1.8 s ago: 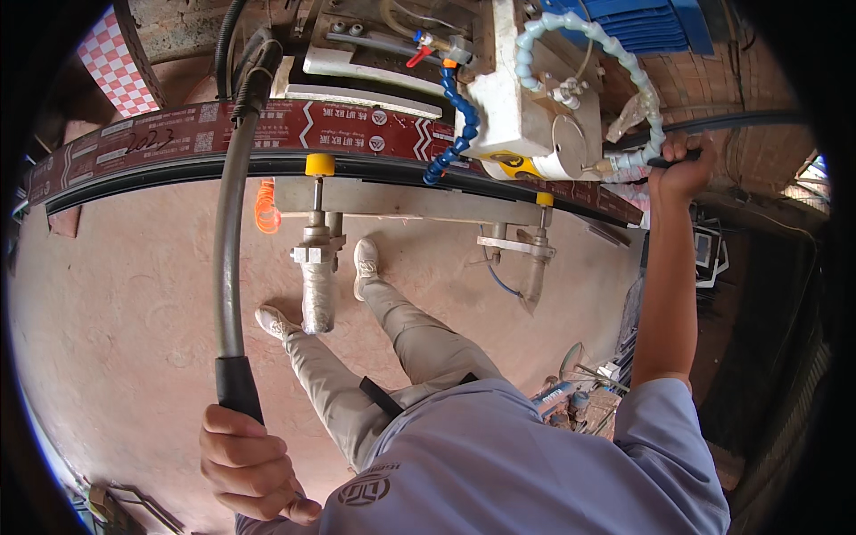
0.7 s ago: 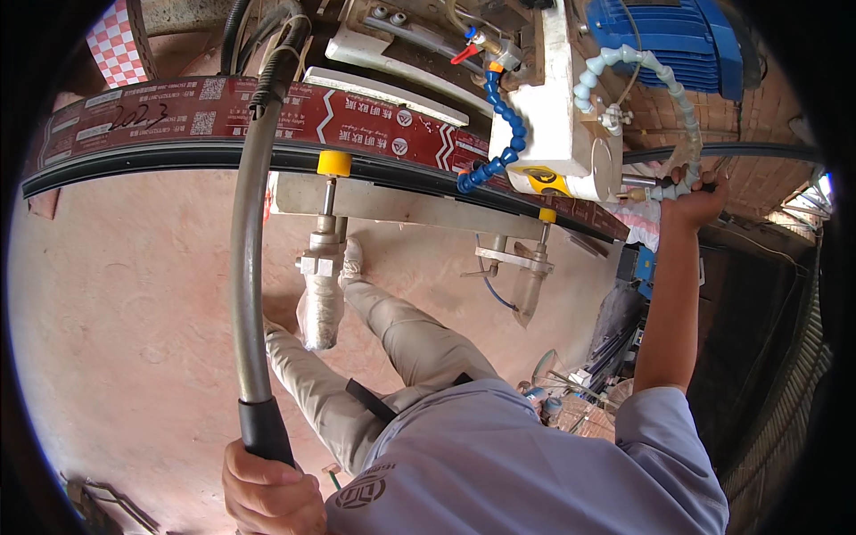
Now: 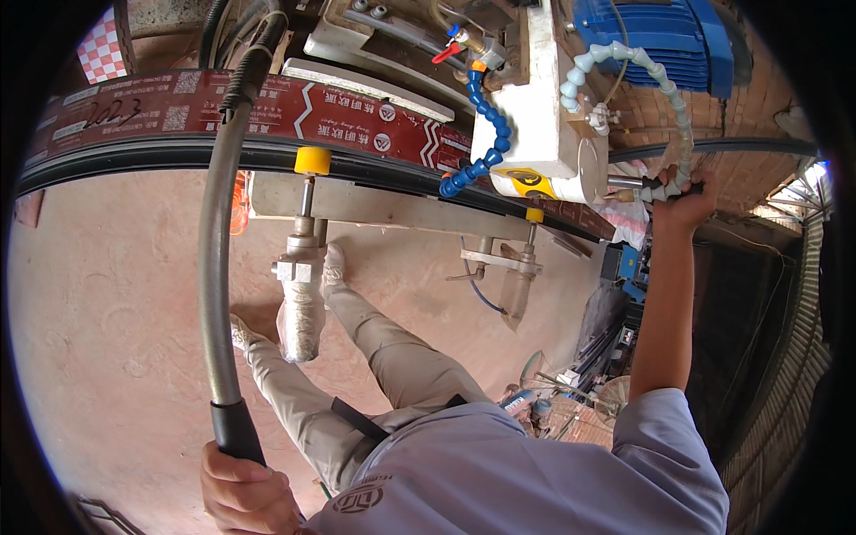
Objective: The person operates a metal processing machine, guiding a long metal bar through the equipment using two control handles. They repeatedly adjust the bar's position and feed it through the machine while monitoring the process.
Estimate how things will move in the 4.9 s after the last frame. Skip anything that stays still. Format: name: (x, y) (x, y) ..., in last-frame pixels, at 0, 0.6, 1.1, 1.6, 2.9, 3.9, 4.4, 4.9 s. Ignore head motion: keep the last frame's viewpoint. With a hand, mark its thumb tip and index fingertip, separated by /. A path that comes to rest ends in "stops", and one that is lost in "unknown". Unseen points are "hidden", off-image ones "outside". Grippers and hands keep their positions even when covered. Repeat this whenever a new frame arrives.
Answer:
long steel lever with black grip and red button: (214, 274) (245, 290) (243, 279) (232, 278) (64, 145) hidden hidden hidden
white router head with blue motor and control handle: (551, 118) (544, 117) (542, 109) (548, 111) (565, 100) (596, 93) stops
left hand: outside/(284, 516) (321, 525)/(283, 515) (337, 518)/(289, 518) (326, 514)/(291, 515) unknown
right hand: (705, 169)/(697, 184) (711, 169)/(702, 182) (718, 166)/(698, 176) (717, 168)/(695, 178) (712, 149)/(693, 167) (734, 150)/(718, 162) unknown

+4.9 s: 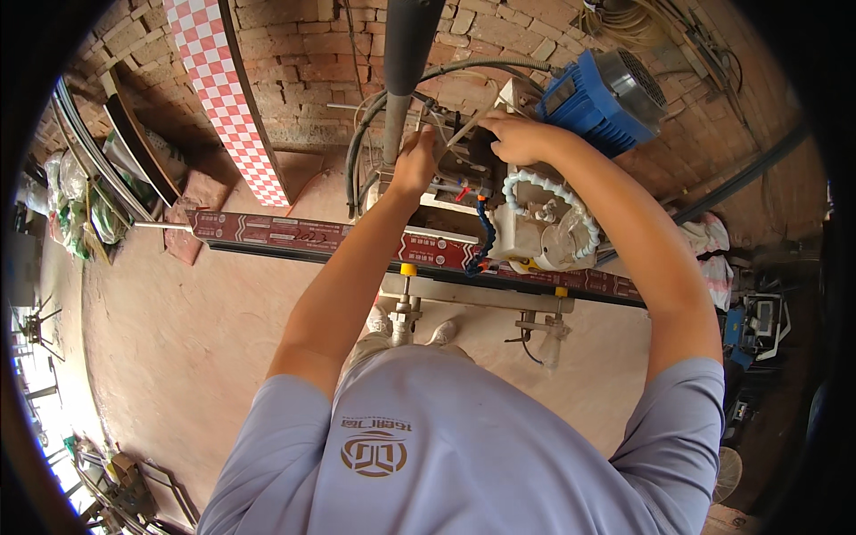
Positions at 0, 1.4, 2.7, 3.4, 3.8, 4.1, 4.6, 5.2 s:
left hand: (424, 124)/(433, 132) (462, 117)/(464, 133) (467, 112)/(451, 116) (469, 110)/(446, 108) (465, 108)/(450, 109) (471, 146)/(459, 145) (468, 122)/(453, 132) (419, 125)/(445, 137)
right hand: (496, 145)/(486, 126) (501, 136)/(492, 121) (493, 136)/(479, 107) (496, 135)/(486, 116) (492, 137)/(484, 116) (492, 137)/(481, 112) (487, 141)/(479, 127) (522, 148)/(495, 130)

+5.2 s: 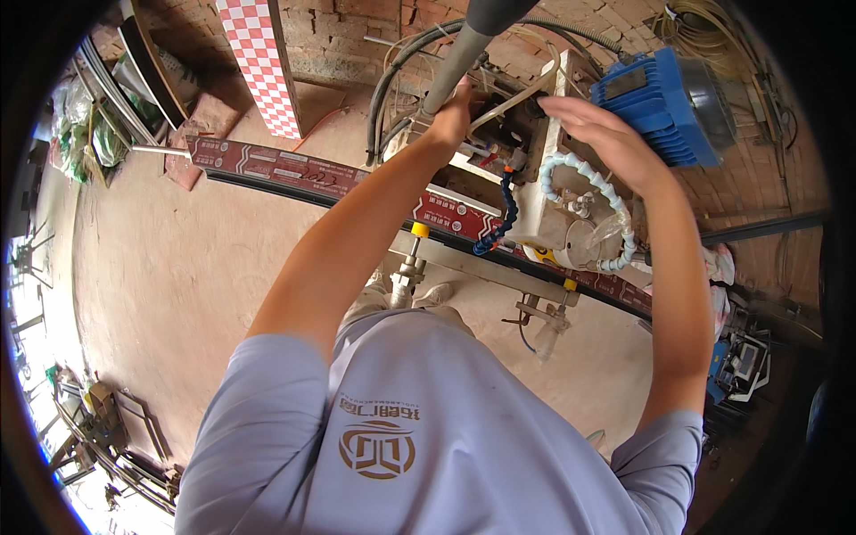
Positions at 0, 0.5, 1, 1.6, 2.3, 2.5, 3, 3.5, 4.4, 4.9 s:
long steel lever with black grip and red button: (468, 47) (463, 66) (457, 126) (458, 226) (467, 220) (460, 225) (462, 221) (462, 214) (461, 216) (442, 240)
white router head with blue motor and control handle: (586, 198) (586, 198) (574, 197) (559, 198) stops
left hand: (461, 77)/(486, 96) outside (706, 4)/outside (400, 221)/(364, 266) (391, 241)/(349, 284) (384, 266)/(361, 302) (380, 284)/(354, 301) (383, 285)/(357, 299) (376, 282)/(357, 300) (382, 333)/(357, 335)
right hand: (576, 130)/(548, 103) (737, 271)/(732, 249) (696, 230)/(691, 243) (668, 216)/(665, 231) (669, 218)/(664, 236) (671, 218)/(666, 236) (670, 219)/(667, 242) stops

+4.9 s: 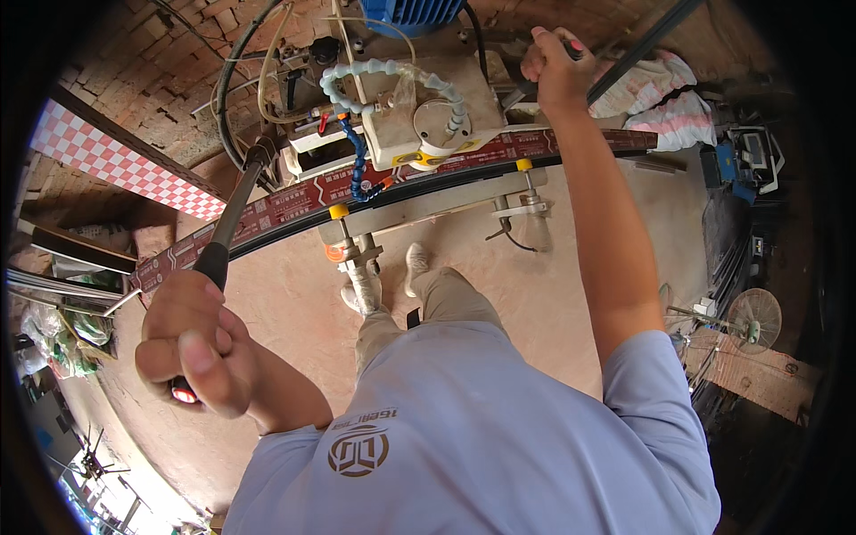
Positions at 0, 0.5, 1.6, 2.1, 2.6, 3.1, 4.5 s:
long steel lever with black grip and red button: (225, 230) (246, 243) (252, 261) (258, 264) (273, 273) (278, 280) (304, 296)
white router head with blue motor and control handle: (428, 96) (435, 102) (423, 101) (417, 99) (423, 111) (414, 110) (442, 87)
left hand: (193, 343)/(203, 353) (207, 352)/(217, 368) (265, 383)/(262, 387) (300, 414)/(283, 400) (313, 406)/(308, 413) (323, 407)/(314, 411) (335, 430)/(338, 419)
right hand: (537, 32)/(551, 57) (518, 33)/(531, 54) (531, 32)/(539, 47) (542, 34)/(551, 56) (547, 37)/(541, 34) (535, 40)/(545, 63) (565, 28)/(576, 49)

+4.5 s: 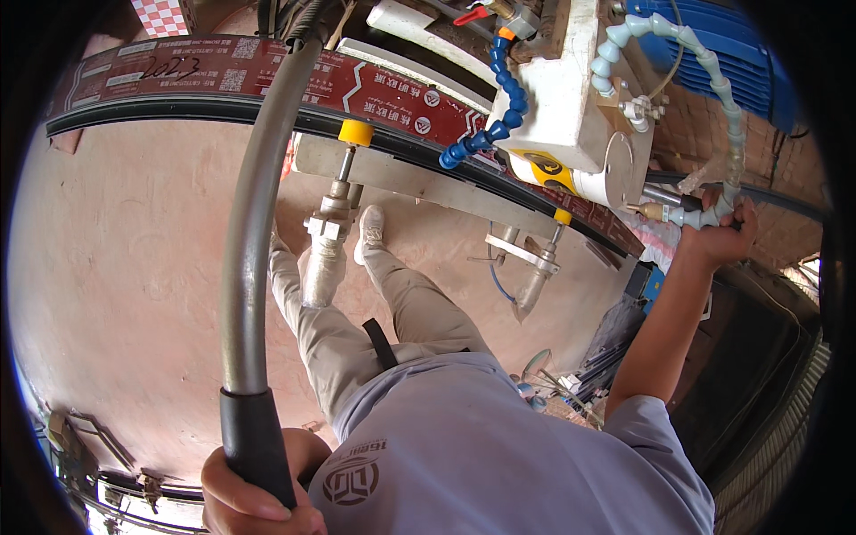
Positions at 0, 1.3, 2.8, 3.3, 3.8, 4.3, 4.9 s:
long steel lever with black grip and red button: (246, 267) (248, 270) (252, 259) (259, 250) (266, 252) (266, 241) (269, 242)
left hand: outside outside (319, 529)/(296, 508) (329, 519)/(302, 509) (304, 502)/(292, 488) (275, 482)/(273, 464) (309, 482)/(289, 477)

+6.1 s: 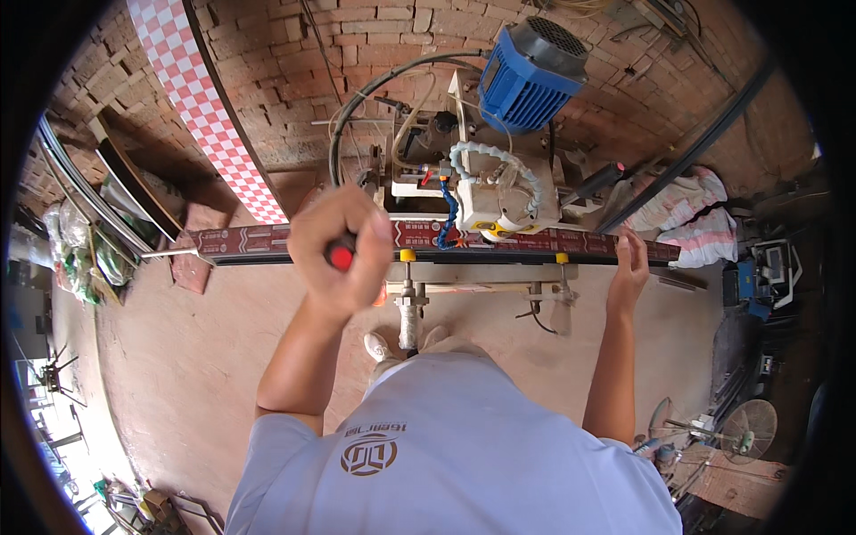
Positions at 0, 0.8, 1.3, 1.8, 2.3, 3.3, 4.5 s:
long steel lever with black grip and red button: (348, 241) (358, 75) (412, 120) stops
left hand: (382, 216)/(365, 241) outside/(377, 13) (410, 126)/(411, 142) (420, 133)/(416, 151) (421, 121)/(418, 129) (445, 120)/(445, 132) (474, 124)/(464, 137)
right hand: (624, 239)/(624, 229) (455, 119)/(453, 113) (449, 131)/(441, 114) (450, 137)/(432, 118) (454, 133)/(432, 121) (481, 121)/(465, 111) (503, 128)/(498, 111)

